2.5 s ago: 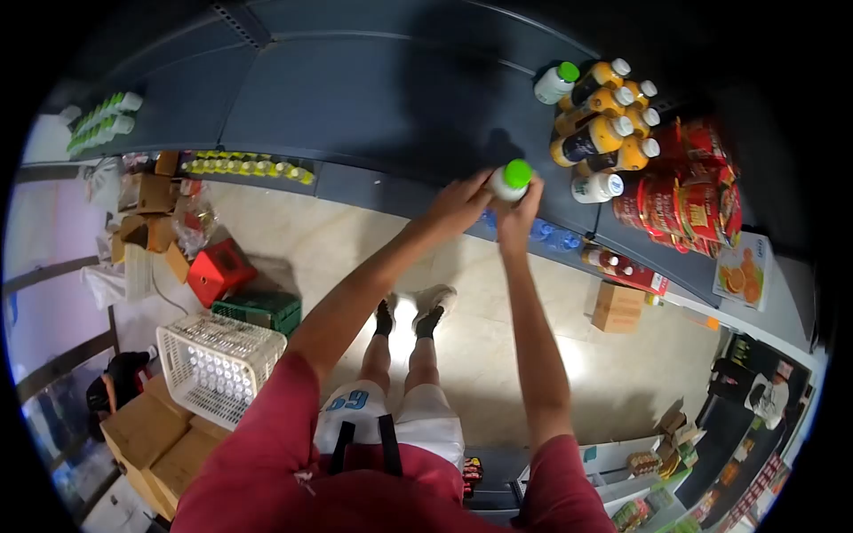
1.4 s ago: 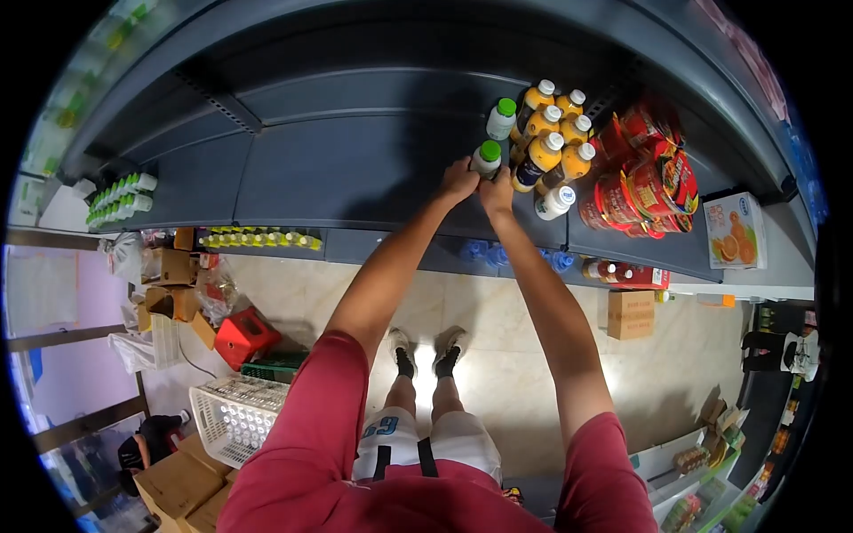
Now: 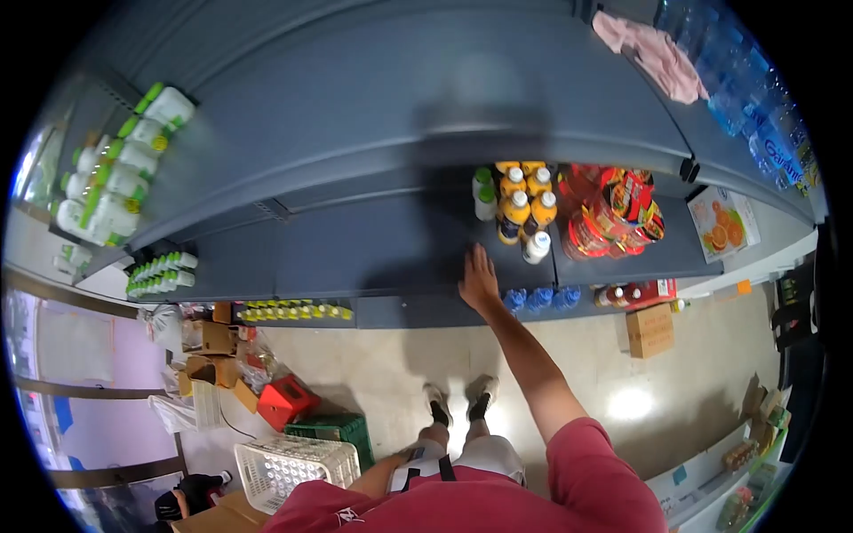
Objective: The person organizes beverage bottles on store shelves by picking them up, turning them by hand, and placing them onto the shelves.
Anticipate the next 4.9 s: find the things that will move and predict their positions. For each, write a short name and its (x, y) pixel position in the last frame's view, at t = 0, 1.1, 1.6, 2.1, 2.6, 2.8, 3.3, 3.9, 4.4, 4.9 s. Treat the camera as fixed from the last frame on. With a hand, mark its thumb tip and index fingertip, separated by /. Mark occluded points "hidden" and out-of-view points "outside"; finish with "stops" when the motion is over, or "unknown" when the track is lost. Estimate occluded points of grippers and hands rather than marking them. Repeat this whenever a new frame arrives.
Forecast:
left hand: (418, 461)/(410, 459) (401, 423)/(406, 423) (366, 494)/(368, 494) (435, 496)/(436, 496) (472, 479)/(464, 477) (444, 503)/(447, 495) outside outside outside outside
right hand: (464, 279)/(470, 250) (492, 437)/(501, 427) (492, 419)/(503, 409) (503, 413)/(511, 405) (514, 415)/(519, 404) (509, 429)/(512, 416) (501, 525)/(500, 506) outside outside outside

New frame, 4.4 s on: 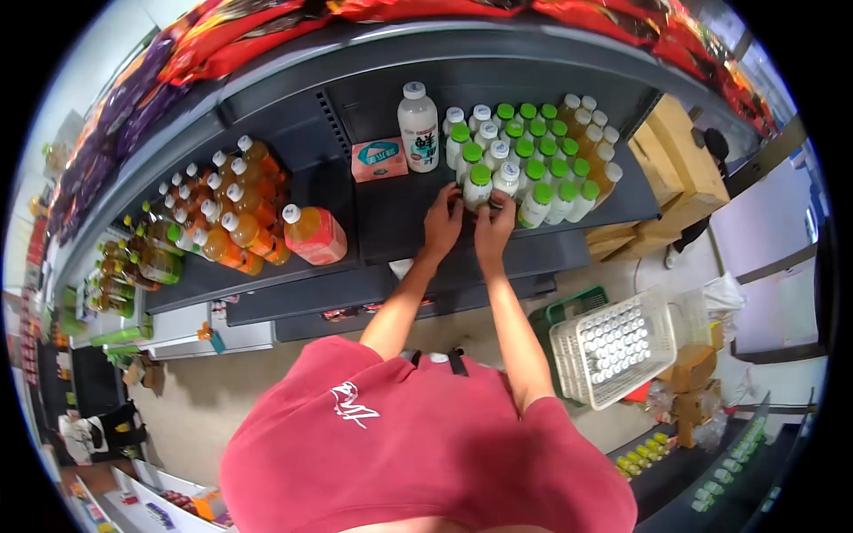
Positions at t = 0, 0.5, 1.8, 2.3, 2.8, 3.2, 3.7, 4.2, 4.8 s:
white bottle with green cap: (477, 187) (474, 186) (465, 194) (448, 191) (420, 235) (461, 328) outside outside outside
left hand: (459, 202)/(455, 184) (474, 212)/(460, 185) (460, 197)/(460, 181) (440, 194)/(448, 176) (391, 242)/(420, 206) (432, 330)/(485, 304) outside/(558, 528) outside outside
right hand: (485, 205)/(494, 193) (485, 211)/(489, 199) (471, 200)/(481, 182) (446, 192)/(456, 175) (406, 250)/(435, 214) (442, 344)/(483, 316) outside outside outside

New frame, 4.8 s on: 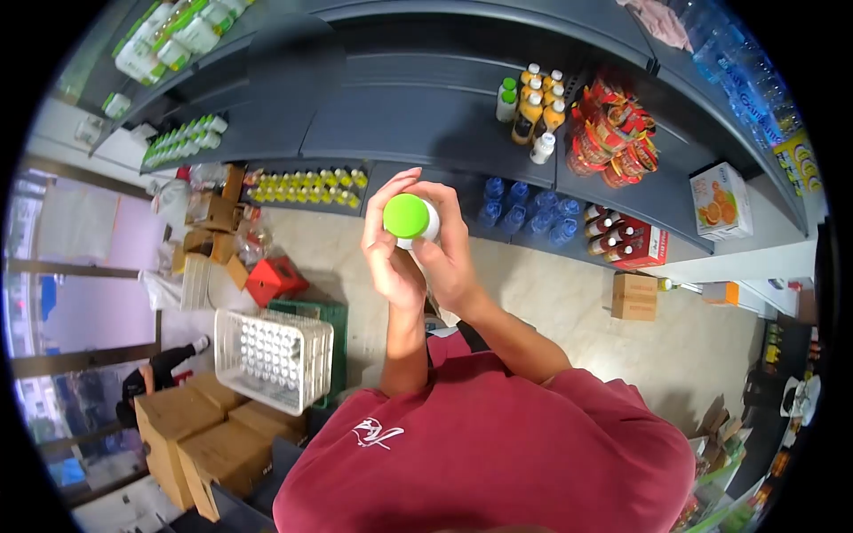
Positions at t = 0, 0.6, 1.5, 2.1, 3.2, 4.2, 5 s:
white bottle with green cap: (411, 220) (399, 144) (499, 152) (500, 142) (506, 120) (507, 124) hidden
left hand: (388, 231)/(411, 178) (373, 139)/(390, 128) (500, 145)/(500, 134) (493, 141)/(492, 138) (503, 121)/(506, 119) (426, 229)/(426, 233) (426, 417)/(435, 420)
right hand: (416, 237)/(414, 195) (385, 146)/(397, 130) (497, 149)/(508, 136) (496, 142)/(509, 145) (500, 130)/(508, 125) (479, 227)/(481, 228) (417, 313)/(420, 309)

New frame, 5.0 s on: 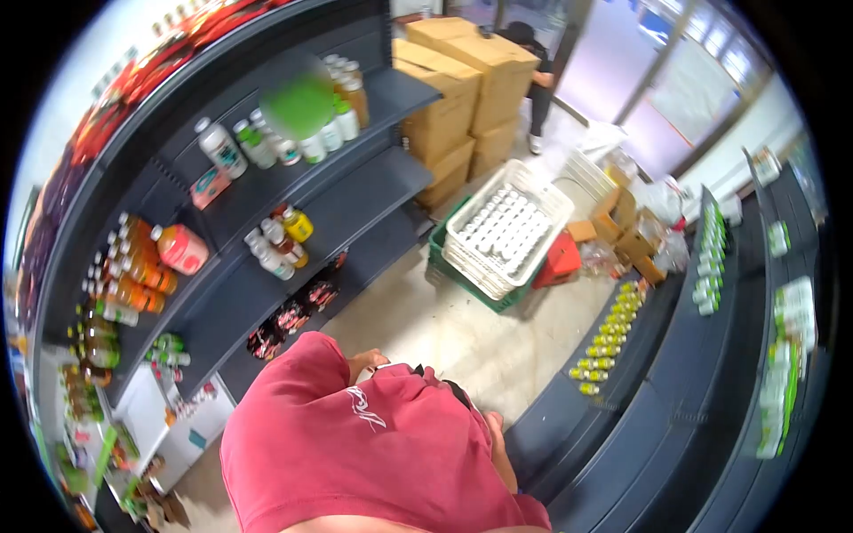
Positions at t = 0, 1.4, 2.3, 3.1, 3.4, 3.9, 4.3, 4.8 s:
white bottle with green cap: (312, 145) (312, 145) (302, 142) (299, 104) (291, 102) (287, 121) (341, 135) (520, 239)
left hand: (389, 366)/(380, 369) (330, 178)/(330, 175) (304, 135)/(294, 129) (280, 86)/(279, 77) (262, 89)/(266, 75) (250, 110)/(264, 95) (299, 115)/(325, 98) (502, 216)/(539, 197)
right hand: (481, 412)/(481, 415) (355, 181)/(356, 182) (301, 122)/(306, 107) (288, 86)/(286, 77) (269, 87)/(269, 79) (262, 111)/(263, 99) (309, 118)/(323, 105) (513, 228)/(534, 199)

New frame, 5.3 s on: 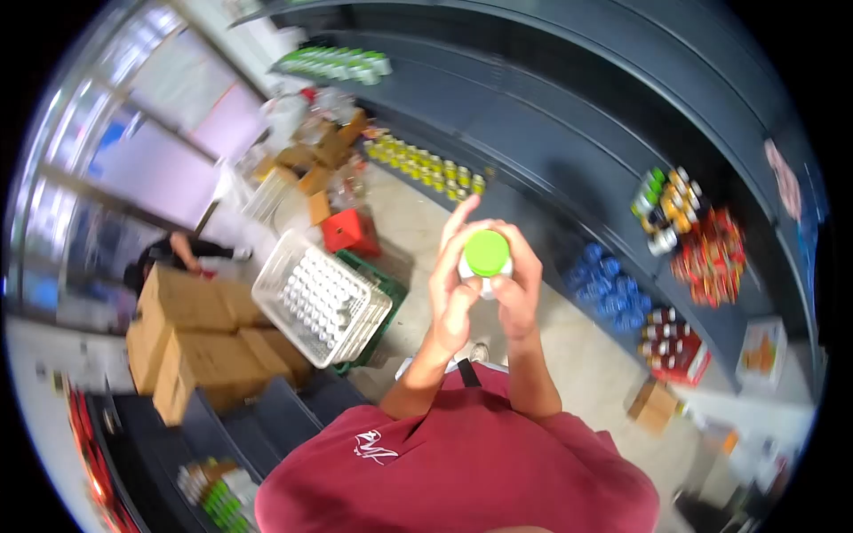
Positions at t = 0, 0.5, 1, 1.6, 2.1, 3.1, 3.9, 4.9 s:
white bottle with green cap: (485, 260) (546, 153) (590, 148) (635, 228) (639, 217) stops
left hand: (480, 283)/(489, 222) (535, 156)/(559, 130) (584, 139)/(603, 138) (640, 233)/(641, 226) (643, 224)/(639, 209) (640, 214)/(638, 202) (627, 222)/(624, 216) (467, 332)/(463, 337)
right hand: (495, 279)/(484, 237) (547, 159)/(550, 142) (591, 149)/(592, 142) (648, 230)/(643, 224) (646, 219)/(646, 216) (642, 213)/(653, 211) (630, 227)/(628, 231) (551, 284)/(551, 288)

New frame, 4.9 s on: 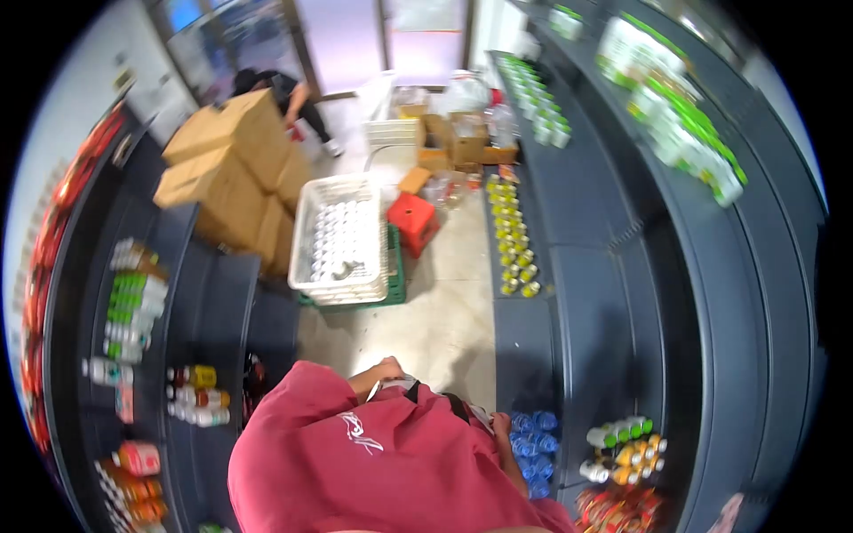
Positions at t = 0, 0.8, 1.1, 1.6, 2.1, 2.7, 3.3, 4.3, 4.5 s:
white bottle with green cap: (149, 305) (149, 305) (149, 305) (149, 305) (148, 305) (119, 301) (103, 335) (131, 337) (171, 327)
left hand: (403, 377)/(397, 378) (326, 415)/(327, 418) (314, 431)/(318, 436) (187, 334)/(191, 334) (140, 301)/(134, 308) (103, 306)/(98, 307) (85, 340)/(81, 338) (102, 346)/(105, 326) (136, 337)/(139, 311)
right hand: (491, 412)/(488, 415) (380, 359)/(383, 362) (340, 354)/(341, 356) (222, 307)/(222, 310) (146, 295)/(142, 294) (106, 294)/(103, 293) (88, 332)/(86, 332) (108, 341)/(111, 328) (148, 335)/(151, 316)

